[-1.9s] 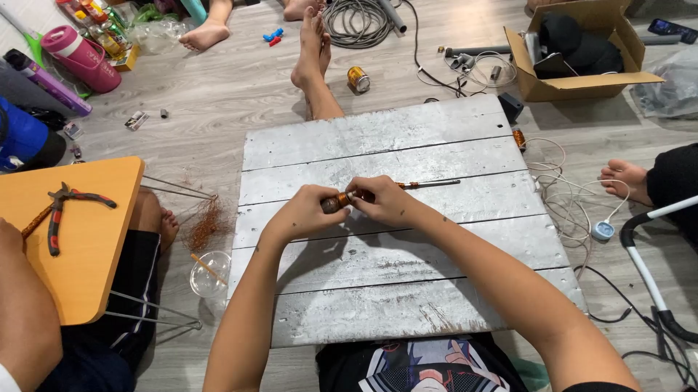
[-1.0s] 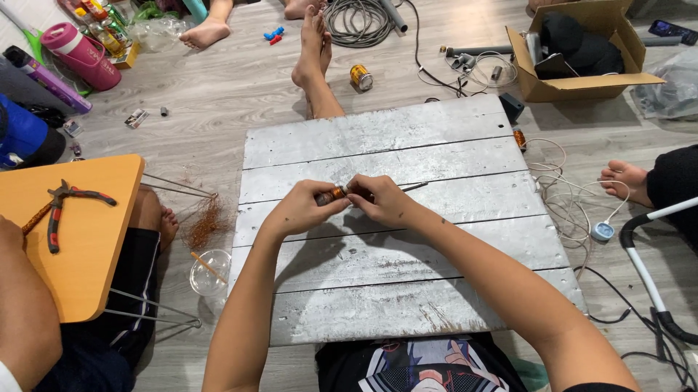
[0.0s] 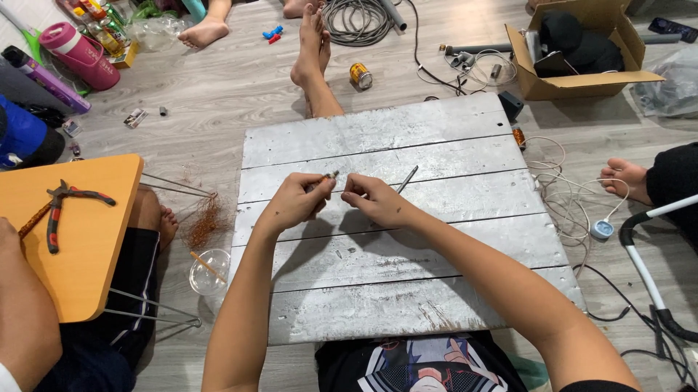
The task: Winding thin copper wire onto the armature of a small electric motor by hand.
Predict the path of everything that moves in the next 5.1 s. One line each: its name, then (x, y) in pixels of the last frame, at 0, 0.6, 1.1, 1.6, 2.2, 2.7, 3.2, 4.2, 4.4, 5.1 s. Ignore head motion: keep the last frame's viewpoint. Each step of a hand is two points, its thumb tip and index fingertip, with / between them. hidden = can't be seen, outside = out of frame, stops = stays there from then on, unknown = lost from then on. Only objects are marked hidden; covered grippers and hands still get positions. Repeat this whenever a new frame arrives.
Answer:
small motor armature with copper windings: (321, 183) (331, 193) (343, 215) (331, 187) (330, 193) (343, 219) (328, 193) stops
metal rod wound with copper wire: (401, 188) (396, 178) (395, 170) (383, 172) (376, 171) (373, 172) (371, 177) (360, 177) (359, 178) (350, 179)
left hand: (334, 181)/(325, 203) (351, 197)/(335, 212) (351, 226)/(342, 237) (348, 193)/(331, 210) (338, 198)/(329, 215) (351, 226)/(337, 240) (341, 195)/(327, 216) (338, 201)/(328, 218) (339, 197)/(327, 215) (336, 209)/(326, 214)
right hand: (344, 193)/(351, 201) (348, 198)/(351, 199) (352, 198)/(355, 198) (351, 198)/(353, 199) (344, 202)/(347, 199) (350, 196)/(352, 196) (344, 208)/(345, 207) stops

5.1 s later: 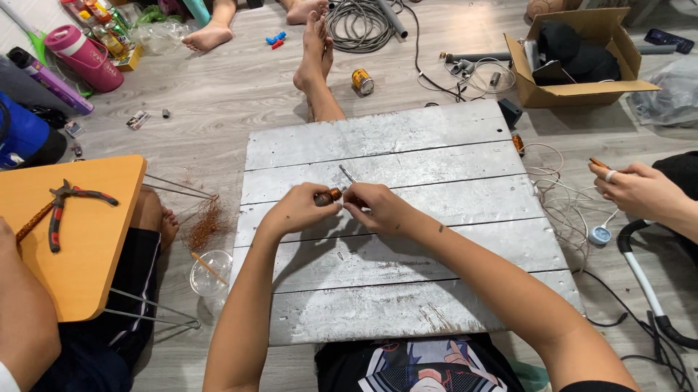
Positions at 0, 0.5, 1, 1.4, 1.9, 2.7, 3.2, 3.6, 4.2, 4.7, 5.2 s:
small motor armature with copper windings: (328, 197) (351, 219) (348, 213) (358, 217) (365, 235) (365, 225) (362, 228) (357, 208) (361, 222) stops
metal rod wound with copper wire: (353, 181) (351, 187) (358, 201) hidden hidden hidden (380, 230) (404, 200) (390, 245) (385, 239) (385, 239)
left hand: (339, 210)/(329, 215) (359, 233)/(338, 235) (353, 228)/(347, 231) (361, 232)/(353, 235) (365, 250)/(364, 247) (364, 238)/(353, 245) (365, 241)/(359, 245) (359, 221)/(352, 224) (363, 236)/(356, 242) (363, 229)/(355, 236) (371, 225)/(364, 230)
right hand: (345, 205)/(347, 205) (357, 198)/(361, 196) (366, 215)/(367, 213) (369, 208)/(372, 207) (375, 205)/(375, 206) (374, 202)/(374, 201) (379, 210)/(380, 207) (377, 223)/(377, 223) (376, 220)/(376, 219) (378, 226)/(375, 226) (378, 230)/(375, 226)

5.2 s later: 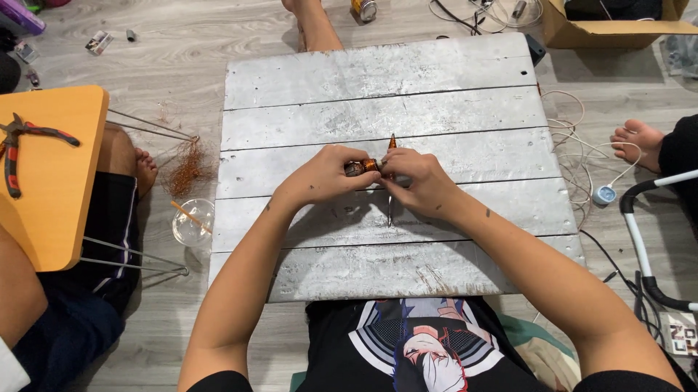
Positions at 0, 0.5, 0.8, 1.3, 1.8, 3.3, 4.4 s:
small motor armature with copper windings: (361, 168) (359, 161) (354, 155) (359, 164) (360, 164) (352, 154) (358, 156)
metal rod wound with copper wire: (390, 194) (390, 194) (390, 194) (390, 194) (390, 194) (390, 194) (411, 200)
left hand: (374, 176)/(365, 181) (370, 169)/(364, 172) (366, 165)/(360, 171) (367, 174)/(361, 182) (369, 174)/(361, 181) (366, 164)/(359, 174) (367, 165)/(355, 171)
right hand: (381, 181)/(378, 177) (379, 182)/(379, 179) (379, 177)/(376, 176) (383, 171)/(386, 172) (393, 353)/(382, 352) (374, 174)/(370, 180) (379, 163)/(377, 163)

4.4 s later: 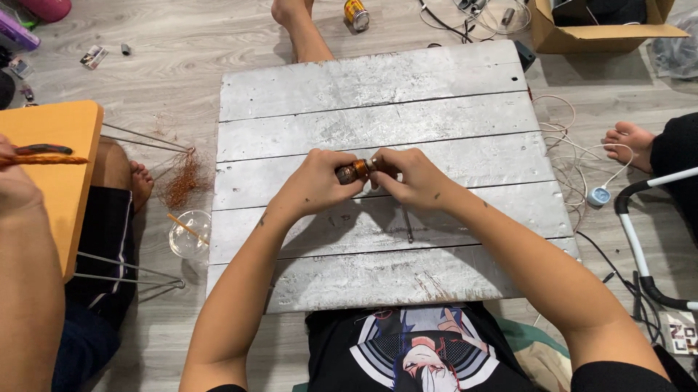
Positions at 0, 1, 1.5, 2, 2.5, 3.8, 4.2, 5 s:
small motor armature with copper windings: (352, 171) (350, 179) (358, 191) (349, 175) (361, 202) (357, 196) (345, 169) (346, 180)
metal rod wound with copper wire: (406, 216) (432, 218) (384, 151) (388, 157) hidden (462, 187) (447, 183) (449, 189)
left hand: (362, 180)/(350, 186) (356, 191)/(351, 197) (359, 203)/(358, 208) (356, 187)/(351, 194) (366, 217)/(362, 218) (361, 210)/(350, 214) (357, 183)/(347, 191) (356, 191)/(352, 199)
right hand: (373, 178)/(371, 178) (370, 179)/(372, 179) (371, 181)/(373, 180) (371, 185)/(371, 184) (371, 173)/(375, 171) (368, 181)/(372, 179) (371, 184)/(373, 184) (369, 189)/(370, 192)

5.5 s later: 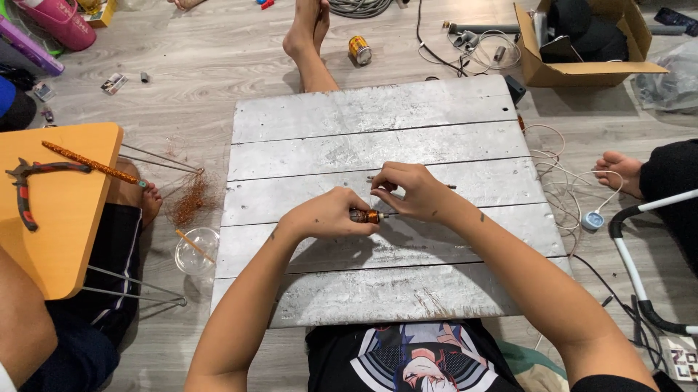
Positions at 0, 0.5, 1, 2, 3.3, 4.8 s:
small motor armature with copper windings: (365, 216) (352, 185) (362, 213) (352, 183) stops
metal rod wound with copper wire: (442, 186) (431, 183) (435, 181) (424, 177) (419, 175) (404, 176)
left hand: (371, 228)/(362, 236) (368, 198)/(352, 205) (368, 225)/(364, 233) (363, 192)/(354, 202) stops

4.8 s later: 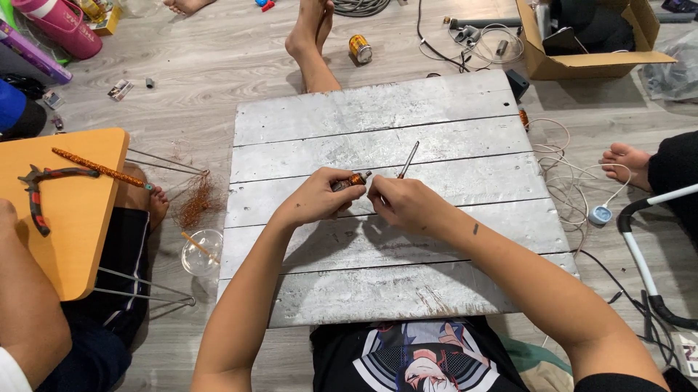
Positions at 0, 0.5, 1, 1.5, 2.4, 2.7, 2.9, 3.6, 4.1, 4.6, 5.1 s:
small motor armature with copper windings: (349, 183) (360, 211) (357, 186) (355, 195) (350, 181) (349, 181) (353, 193) (355, 191) (352, 184) (355, 190) (357, 194)
metal rod wound with copper wire: (401, 175) (396, 179) (395, 164) (391, 169) (386, 164) (384, 164) (383, 167) (379, 167) (378, 166) (384, 168) (384, 169)
left hand: (364, 190)/(352, 203) (371, 223)/(364, 234) (368, 199)/(361, 199) (369, 202)/(360, 211) (364, 189)/(361, 180) (363, 189)/(356, 192) (367, 199)/(355, 211) (374, 206)/(361, 198) (368, 190)/(361, 193) (367, 196)/(364, 198) (369, 202)/(361, 199)
right hand: (375, 199)/(378, 198) (377, 191)/(380, 191) (379, 194)/(383, 193) (374, 199)/(378, 197) (374, 192)/(374, 190) (374, 189)/(373, 190) (373, 196)/(372, 198) (375, 196)/(377, 193) (378, 183)/(376, 182) (382, 177)/(378, 174) (384, 176)/(380, 172)

